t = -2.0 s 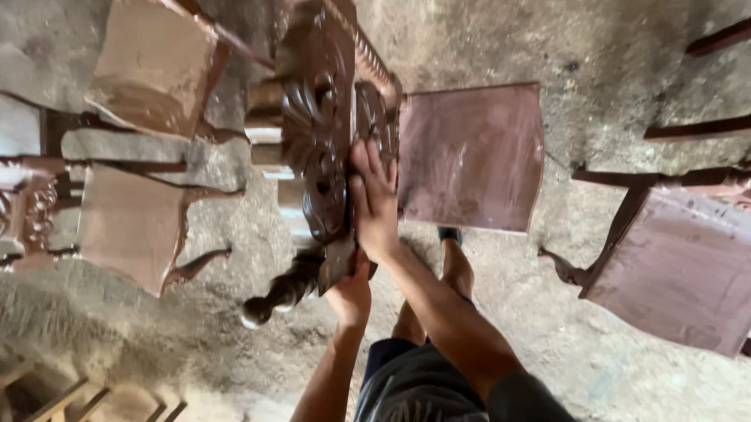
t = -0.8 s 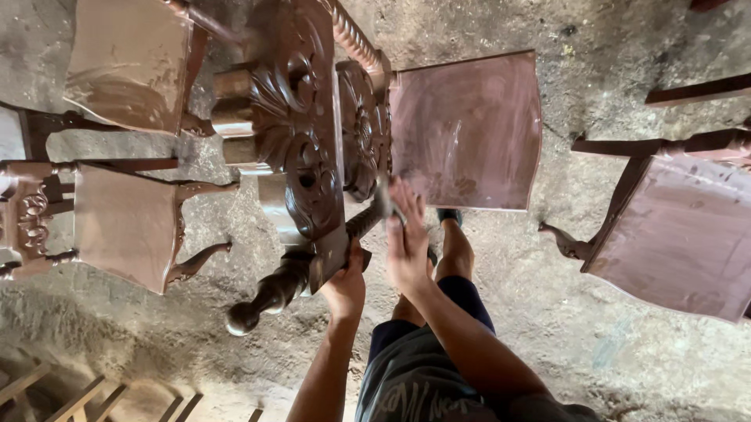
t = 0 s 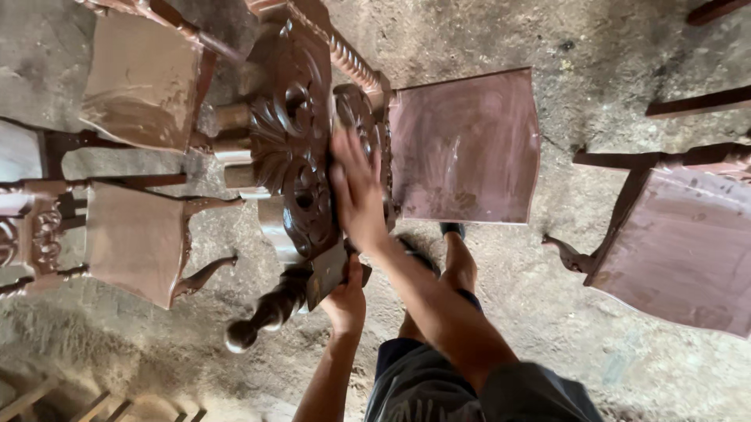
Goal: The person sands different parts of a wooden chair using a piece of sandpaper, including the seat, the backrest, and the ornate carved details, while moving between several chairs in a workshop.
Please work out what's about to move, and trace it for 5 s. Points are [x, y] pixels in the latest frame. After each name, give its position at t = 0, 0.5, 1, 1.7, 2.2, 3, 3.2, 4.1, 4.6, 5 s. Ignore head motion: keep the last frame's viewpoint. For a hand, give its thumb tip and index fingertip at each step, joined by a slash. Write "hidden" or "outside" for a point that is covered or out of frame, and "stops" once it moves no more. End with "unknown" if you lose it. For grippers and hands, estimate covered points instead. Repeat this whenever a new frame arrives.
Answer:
carved wooden chair with dark mauve seat: [375, 155] [382, 158] [386, 155] [385, 113] [383, 108] [382, 108] [385, 124] [378, 111] [382, 124] [377, 117]
yellow-backed sandpaper piece: hidden hidden [334, 41] [321, 30] [306, 27] [301, 14] [353, 81] outside [352, 43] [345, 24]
folded gray sandpaper piece: [363, 274] [364, 279] [321, 231] [188, 81] [185, 86] [194, 84] [203, 98] [187, 90] [187, 96] [177, 81]
left hand: [355, 257]/[349, 261] [356, 265]/[346, 265] [339, 273]/[339, 265] [217, 67]/[176, 24] [216, 79]/[184, 42] [215, 72]/[186, 30] [218, 77]/[191, 38] [213, 87]/[187, 51] [206, 73]/[173, 29] [195, 64]/[165, 18]
right hand: [342, 160]/[339, 128] [337, 151]/[332, 121] [340, 72]/[334, 39] [330, 71]/[318, 35] [332, 65]/[320, 38] [318, 70]/[305, 39] [356, 88]/[345, 69] [297, 52]/[286, 10] [336, 30]/outside [333, 32]/outside

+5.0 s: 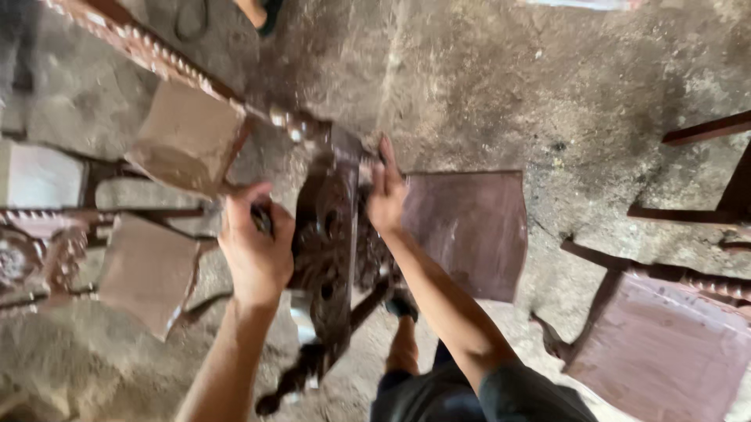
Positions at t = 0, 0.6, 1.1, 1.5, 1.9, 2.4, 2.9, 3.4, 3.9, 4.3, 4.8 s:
carved wooden chair with dark mauve seat: [393, 237] [376, 283] [361, 306] [377, 309] [377, 309] [386, 305] [386, 295] [378, 293] [385, 300] [388, 295] [389, 301]
yellow-backed sandpaper piece: [378, 158] [385, 270] [391, 368] outside outside [325, 379] [329, 362] [320, 374] [324, 380] [328, 385] [330, 381]
folded gray sandpaper piece: [262, 219] [269, 226] [251, 336] [243, 382] outside [292, 399] [297, 390] [289, 393] [295, 391] stops
left hand: [274, 204]/[265, 183] [283, 221]/[262, 198] [278, 218]/[250, 205] [234, 371]/[235, 352] outside/[330, 400] [314, 384]/[302, 359] [312, 375]/[302, 350] [310, 378]/[302, 351] [314, 379]/[302, 353] [310, 372]/[300, 347] [313, 377]/[301, 353]
right hand: [368, 164]/[372, 140] [332, 254]/[338, 217] [440, 388]/[415, 366] outside outside [319, 407]/[327, 381] [321, 400]/[326, 370] [317, 403]/[321, 373] [348, 418]/[355, 392] outside/[330, 392] [313, 417]/[320, 386]

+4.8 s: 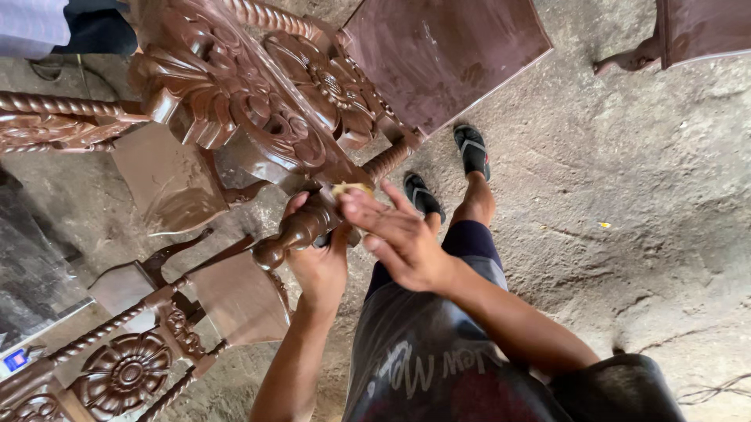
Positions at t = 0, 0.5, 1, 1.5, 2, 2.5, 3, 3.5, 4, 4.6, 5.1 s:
yellow-backed sandpaper piece: [351, 192] [339, 187] [333, 184] [328, 180] [323, 177] [347, 189] [337, 189] [326, 180] [342, 161] [385, 149] [360, 179]
left hand: [348, 216]/[307, 196] [351, 215]/[310, 195] [352, 212]/[306, 193] [356, 216]/[309, 198] [349, 212]/[325, 187] [352, 210]/[309, 190] [352, 211]/[311, 190] [350, 212]/[316, 192] [356, 215]/[311, 192] stops
right hand: [363, 238]/[344, 205] [362, 226]/[347, 217] [362, 208]/[342, 184] [366, 204]/[349, 175] [346, 232]/[327, 203] [361, 239]/[346, 206] [358, 234]/[347, 200] [346, 225]/[334, 193] [358, 196]/[346, 174] [396, 171]/[386, 150] [374, 210]/[362, 188]

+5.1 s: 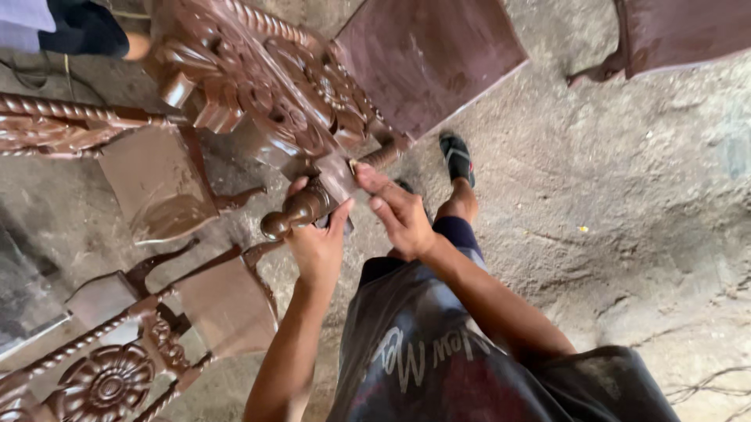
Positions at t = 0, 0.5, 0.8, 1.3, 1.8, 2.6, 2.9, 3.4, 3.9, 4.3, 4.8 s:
carved wooden chair with dark mauve seat: [347, 84] [350, 84] [350, 80] [350, 80] [347, 84] [369, 98] [369, 98] [397, 83] [395, 56] [390, 47] [384, 47]
yellow-backed sandpaper piece: [356, 168] [321, 168] [431, 175] [334, 144] [357, 148] [538, 179] [547, 85] [507, 47] [499, 13] [490, 4] [393, 88]
folded gray sandpaper piece: [336, 223] [285, 230] [252, 235] [231, 123] [248, 140] [420, 236] [409, 174] [391, 139] [360, 88] [355, 87] [346, 79]
left hand: [349, 200]/[306, 179] [334, 192]/[307, 162] [235, 206]/[206, 190] [227, 88]/[132, 54] [240, 105]/[142, 76] [417, 222]/[394, 219] [410, 160]/[381, 162] [387, 126]/[372, 130] [356, 73]/[345, 86] [359, 67]/[337, 75] [348, 60]/[330, 67]
right hand: [369, 196]/[357, 176] [350, 223]/[341, 193] [445, 172]/[432, 151] [335, 165]/[319, 136] [364, 163]/[356, 162] [541, 177]/[530, 176] [551, 85]/[542, 71] [494, 65]/[492, 52] [481, 31]/[477, 20] [473, 23]/[470, 9] [391, 100]/[396, 94]

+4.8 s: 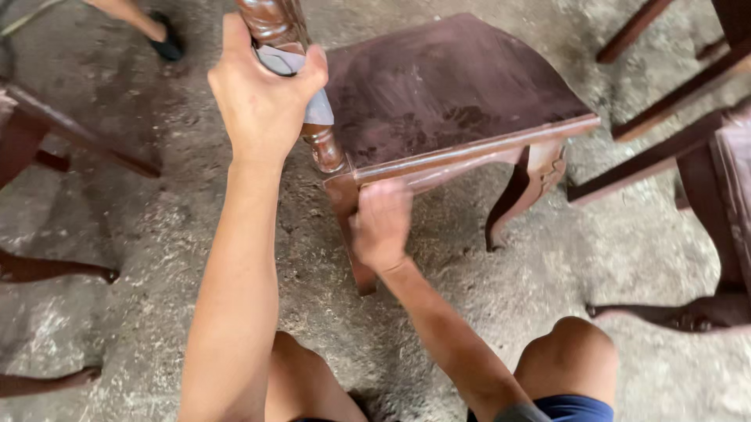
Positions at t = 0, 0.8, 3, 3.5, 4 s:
carved wooden chair with dark mauve seat: [393, 105] [387, 106] hidden hidden [385, 87]
yellow-backed sandpaper piece: [378, 189] [493, 151] [388, 221] [377, 201] [367, 181]
folded gray sandpaper piece: [299, 84] [299, 97] hidden hidden [316, 60]
left hand: [320, 47]/[274, 35] [320, 76]/[264, 38] unknown
right hand: [365, 206]/[378, 199] [441, 171]/[444, 154] [375, 243]/[377, 220] [343, 204]/[339, 188] [377, 199]/[361, 185]

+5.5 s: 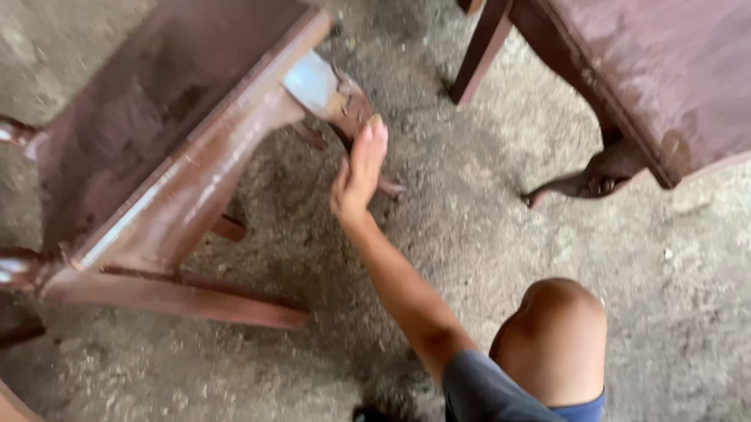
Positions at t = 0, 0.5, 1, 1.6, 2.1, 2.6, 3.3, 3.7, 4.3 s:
carved wooden chair with dark mauve seat: hidden hidden [105, 156] [78, 185] [47, 187] [25, 189] outside outside outside
yellow-backed sandpaper piece: [375, 127] [394, 181] [339, 161] [396, 217] [167, 203] outside [131, 358] [177, 379] hidden
right hand: [353, 162]/[369, 138] [386, 184]/[388, 172] [341, 189]/[325, 165] [396, 212]/[387, 207] [192, 204]/[185, 182] [413, 25]/outside [119, 395]/[86, 386] [167, 413]/[150, 398] unknown

